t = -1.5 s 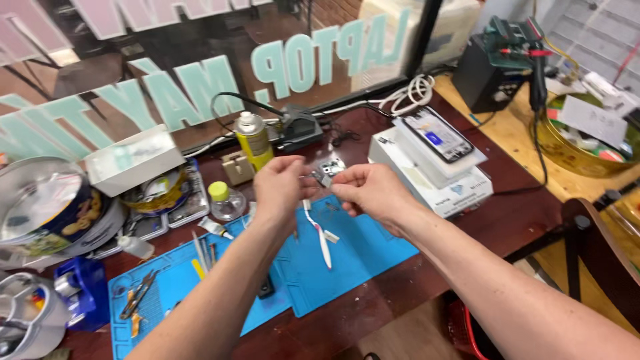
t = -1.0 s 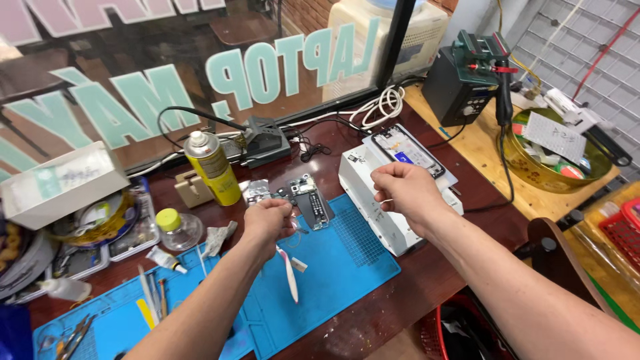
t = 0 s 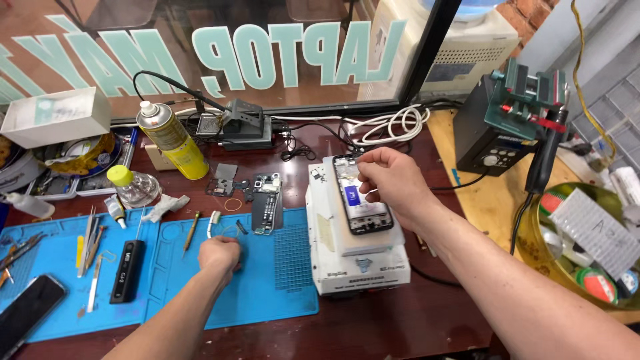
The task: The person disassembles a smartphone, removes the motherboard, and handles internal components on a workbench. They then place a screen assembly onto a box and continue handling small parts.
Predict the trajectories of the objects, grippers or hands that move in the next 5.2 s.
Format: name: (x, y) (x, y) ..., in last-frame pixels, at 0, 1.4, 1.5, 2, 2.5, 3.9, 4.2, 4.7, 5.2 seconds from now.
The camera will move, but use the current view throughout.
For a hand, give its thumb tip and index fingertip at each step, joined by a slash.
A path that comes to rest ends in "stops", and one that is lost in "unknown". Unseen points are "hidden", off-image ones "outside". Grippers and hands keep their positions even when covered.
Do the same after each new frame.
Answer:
black smartphone screen and frame assembly: (361, 196) (368, 202) (364, 202) (354, 198) (337, 189) (366, 192) (370, 192) (377, 199) (379, 197)
thin clear plastic pry sheet: hidden (387, 186) (387, 185) hidden hidden (436, 216) (409, 196) (357, 157) (382, 176)
left hand: (235, 248)/(237, 243) (392, 192)/(327, 159) (386, 193)/(323, 164) (368, 200)/(345, 196) (327, 180)/(326, 179) (358, 189)/(357, 185) (362, 188)/(360, 185) (365, 209)/(371, 198) (368, 208)/(368, 196)
right hand: (360, 168)/(358, 167) (394, 185)/(393, 187) (393, 187)/(392, 190) (387, 159)/(383, 160) (386, 154)/(384, 158) (430, 206)/(432, 208) (434, 181)/(434, 187) (365, 163)/(363, 162) (379, 169)/(380, 170)

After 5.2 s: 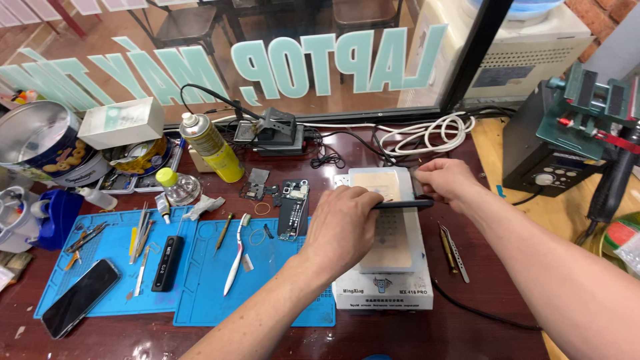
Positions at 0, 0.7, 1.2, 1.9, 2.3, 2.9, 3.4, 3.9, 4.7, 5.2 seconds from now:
black smartphone screen and frame assembly: (388, 204) (384, 201) (372, 197) (364, 198) (362, 198) (359, 198) (360, 197) (360, 198) (353, 195) (352, 195)
left hand: (372, 212)/(378, 201) (373, 202)/(377, 191) (368, 192)/(369, 186) (248, 244)/(249, 239) (263, 233)/(256, 214) (261, 231)/(259, 227) (278, 192)/(277, 190) (280, 207)/(268, 192) (279, 189)/(281, 175) (275, 182)/(277, 172)
right hand: (415, 175)/(416, 176) (417, 150)/(416, 145) (378, 179)/(379, 175) (377, 181)/(378, 178) (374, 183)/(375, 179) (372, 182)/(374, 180) (372, 180)/(373, 176) stops

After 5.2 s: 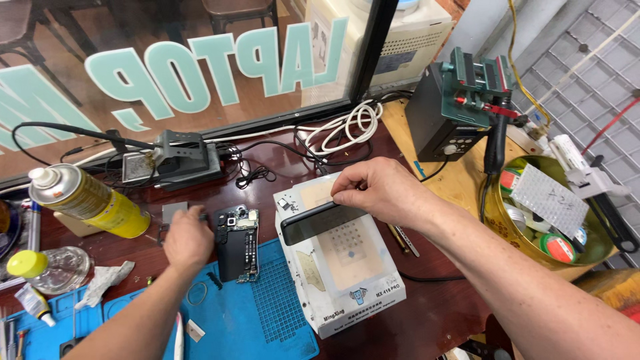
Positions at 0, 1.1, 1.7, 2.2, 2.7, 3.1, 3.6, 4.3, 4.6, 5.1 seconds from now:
black smartphone screen and frame assembly: (323, 221) (323, 220) (327, 220) (337, 217) (351, 212) (346, 207) stops
small blue translucent pry card: hidden hidden (316, 156) (340, 186) (357, 184) stops
left hand: (204, 221)/(202, 209) (201, 214)/(203, 206) (303, 157)/(295, 153) (335, 186)/(329, 184) (338, 203)/(329, 190) stops
right hand: (338, 197)/(336, 196) (337, 196)/(335, 194) (338, 197)/(338, 186) (346, 196)/(347, 185) (385, 181)/(381, 173) (379, 190)/(375, 181) (373, 193)/(371, 184) (377, 189)/(374, 181) stops

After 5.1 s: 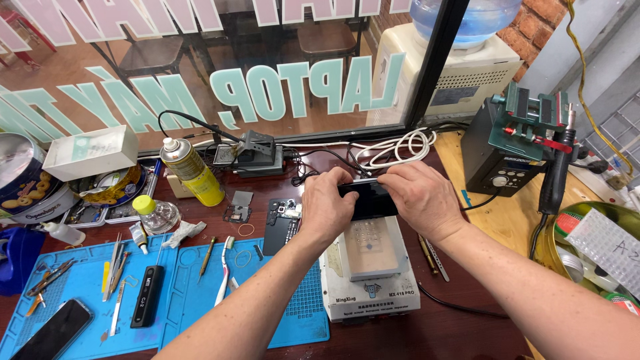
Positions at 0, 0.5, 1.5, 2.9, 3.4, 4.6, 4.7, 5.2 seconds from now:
small blue translucent pry card: (366, 180) (366, 178) (373, 184) (421, 154) (448, 240) hidden hidden (456, 249)
left hand: (355, 196)/(349, 183) (355, 196)/(348, 182) (360, 203)/(347, 191) (371, 214)/(371, 203) (370, 213)/(372, 199) (374, 213)/(378, 194) stops
right hand: (386, 187)/(383, 180) (383, 179)/(382, 172) (383, 191)/(384, 185) (414, 166)/(417, 162) (449, 240)/(451, 237) (384, 207)/(392, 198) (389, 205)/(393, 196) (413, 178)/(407, 173)

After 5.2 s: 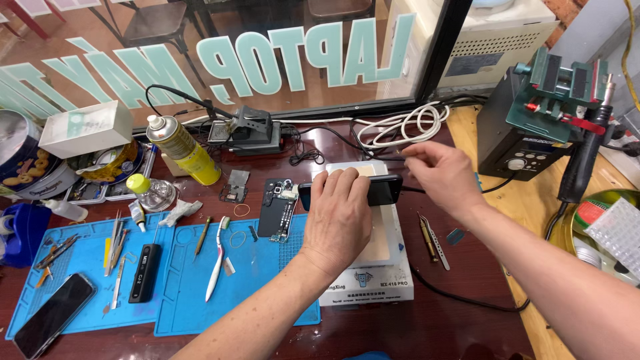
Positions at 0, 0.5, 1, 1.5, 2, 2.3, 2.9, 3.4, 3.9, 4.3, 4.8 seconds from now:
thin clear plastic pry sheet: (392, 157) (380, 177) (378, 177) (374, 178) (387, 175) (381, 178) (377, 178) (399, 187) stops
left hand: (361, 203)/(365, 186) (361, 202)/(364, 187) (361, 204)/(363, 187) (360, 202)/(363, 189) (360, 201)/(361, 185) (358, 203)/(361, 184) (358, 204)/(360, 187) (359, 209)/(361, 192) (362, 226)/(365, 201) (362, 216)/(363, 192) (363, 203)/(362, 184)
right hand: (411, 161)/(405, 156) (395, 179)/(396, 173) (392, 181)/(392, 175) (384, 184)/(386, 178) (400, 180)/(396, 169) (396, 182)/(398, 176) (393, 181)/(390, 176) (403, 189)/(405, 180) (412, 201)/(416, 196) (409, 195)/(411, 190) (402, 191)/(404, 189)

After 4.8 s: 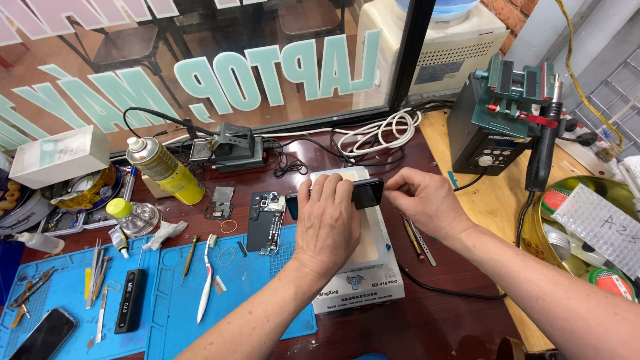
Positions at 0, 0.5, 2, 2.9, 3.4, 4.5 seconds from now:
left hand: (351, 207)/(349, 189) (351, 202)/(349, 185) (351, 211)/(348, 165) (350, 208)/(349, 165) (349, 210)/(349, 167) (347, 213)/(340, 163)
right hand: (387, 193)/(389, 191) (386, 190)/(387, 189) (379, 180)/(378, 185) (378, 184)/(381, 186) (379, 187)/(381, 190) (377, 192)/(377, 197)

